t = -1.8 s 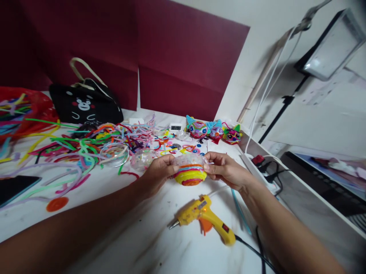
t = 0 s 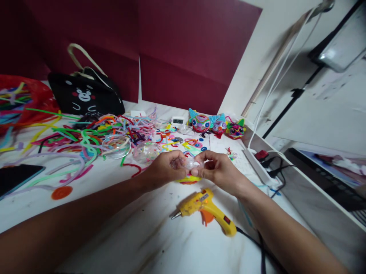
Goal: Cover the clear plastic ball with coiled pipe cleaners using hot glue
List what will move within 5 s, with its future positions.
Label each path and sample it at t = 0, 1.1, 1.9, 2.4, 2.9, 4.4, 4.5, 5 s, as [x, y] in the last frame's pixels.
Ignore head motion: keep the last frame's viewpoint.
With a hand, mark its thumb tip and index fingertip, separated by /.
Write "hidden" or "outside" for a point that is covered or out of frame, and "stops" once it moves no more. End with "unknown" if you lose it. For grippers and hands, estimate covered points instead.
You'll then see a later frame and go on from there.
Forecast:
clear plastic ball wrapped with coiled pipe cleaners: [188, 169] [187, 165] [187, 158] [187, 159] hidden [180, 155] [179, 155] [183, 157]
yellow hot glue gun: [204, 206] [204, 206] [204, 206] [204, 206] [204, 206] [222, 169] [222, 159] [232, 159]
left hand: [189, 173]/[183, 167] [186, 162]/[178, 159] [183, 155]/[175, 152] [180, 156]/[177, 152] unknown
right hand: [186, 175]/[197, 167] [195, 159]/[203, 163] [209, 202]/[189, 209] unknown

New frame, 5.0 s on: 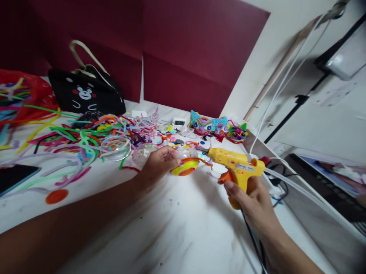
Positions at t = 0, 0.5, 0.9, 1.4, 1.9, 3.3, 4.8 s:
yellow hot glue gun: [237, 167] [229, 176] [230, 175] [232, 172] [231, 175] [231, 179] [232, 178]
right hand: [225, 178]/[230, 177] [220, 189]/[222, 180] [222, 188]/[224, 179] [226, 186]/[227, 179] [225, 190]/[226, 179] [225, 194]/[224, 184] [225, 190]/[225, 186]

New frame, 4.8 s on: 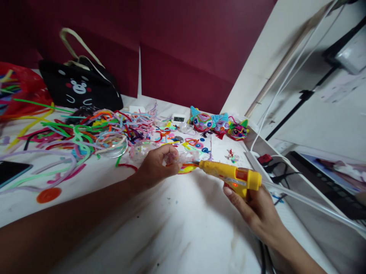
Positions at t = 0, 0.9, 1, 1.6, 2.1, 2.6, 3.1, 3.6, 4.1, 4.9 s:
right hand: [226, 189]/[226, 184] [223, 192]/[222, 186] [223, 193]/[222, 186] [225, 191]/[224, 186] [227, 188]/[227, 183] [229, 186]/[228, 180] [228, 188]/[228, 184] [230, 185]/[231, 185] [231, 184]/[236, 192] [229, 188]/[229, 183]

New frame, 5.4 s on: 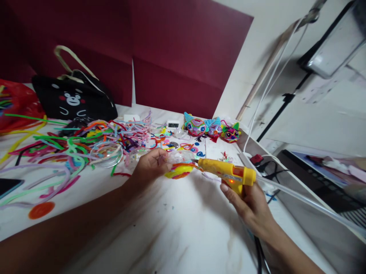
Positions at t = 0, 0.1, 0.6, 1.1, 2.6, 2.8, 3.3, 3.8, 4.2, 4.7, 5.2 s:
clear plastic ball wrapped with coiled pipe cleaners: [179, 165] [179, 164] [171, 156] [175, 160] [183, 167] [182, 168] [180, 170] [183, 173] [184, 174] [183, 174] [182, 178]
yellow hot glue gun: [229, 173] [231, 170] [208, 201] [201, 207] stops
left hand: [173, 166]/[166, 161] [173, 164]/[166, 160] [167, 156]/[159, 152] [171, 160]/[165, 157] [178, 169]/[168, 163] [176, 168]/[166, 164] [175, 171]/[165, 166] [175, 170]/[167, 168] [174, 166]/[170, 166] [177, 166]/[175, 164] [184, 183]/[183, 177]
right hand: [222, 185]/[227, 188] [223, 183]/[226, 180] [206, 219]/[208, 214] [208, 191]/[210, 189] [195, 161]/[201, 162] [195, 164]/[200, 164] [193, 170]/[197, 158] [198, 169]/[198, 168] [201, 168]/[200, 167] [194, 174]/[200, 169] [185, 182]/[190, 180]

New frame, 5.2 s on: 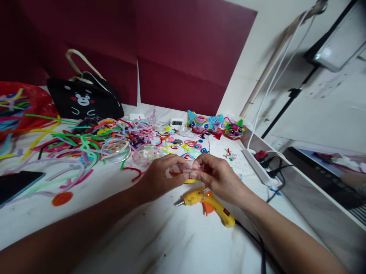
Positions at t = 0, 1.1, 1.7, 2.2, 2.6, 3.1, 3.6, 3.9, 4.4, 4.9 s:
clear plastic ball wrapped with coiled pipe cleaners: [188, 170] [187, 169] [185, 167] [184, 167] [183, 165] [183, 164] [181, 162] [181, 162] [179, 160] [178, 158]
left hand: [189, 175]/[188, 170] [185, 169]/[182, 170] [182, 165]/[179, 165] [182, 163]/[178, 164] [183, 160]/[176, 161] [182, 161]/[175, 160] [181, 157]/[174, 158] [181, 157]/[172, 159] [177, 156]/[171, 156] [176, 153]/[169, 154]
right hand: [190, 174]/[195, 173] [198, 167]/[197, 162] [205, 160]/[201, 163] [207, 159]/[202, 158] [211, 156]/[205, 157] [212, 157]/[209, 161] [212, 154]/[209, 158] [212, 156]/[212, 162] [214, 158]/[213, 162] [215, 165]/[206, 161]

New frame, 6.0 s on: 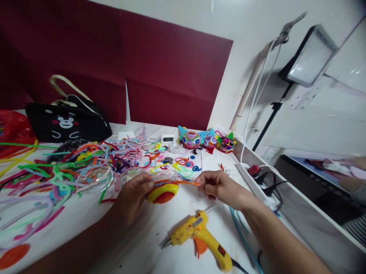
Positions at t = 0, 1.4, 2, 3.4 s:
right hand: [201, 191]/[196, 188] [198, 186]/[196, 186] [200, 181]/[199, 183] [201, 177]/[201, 180]

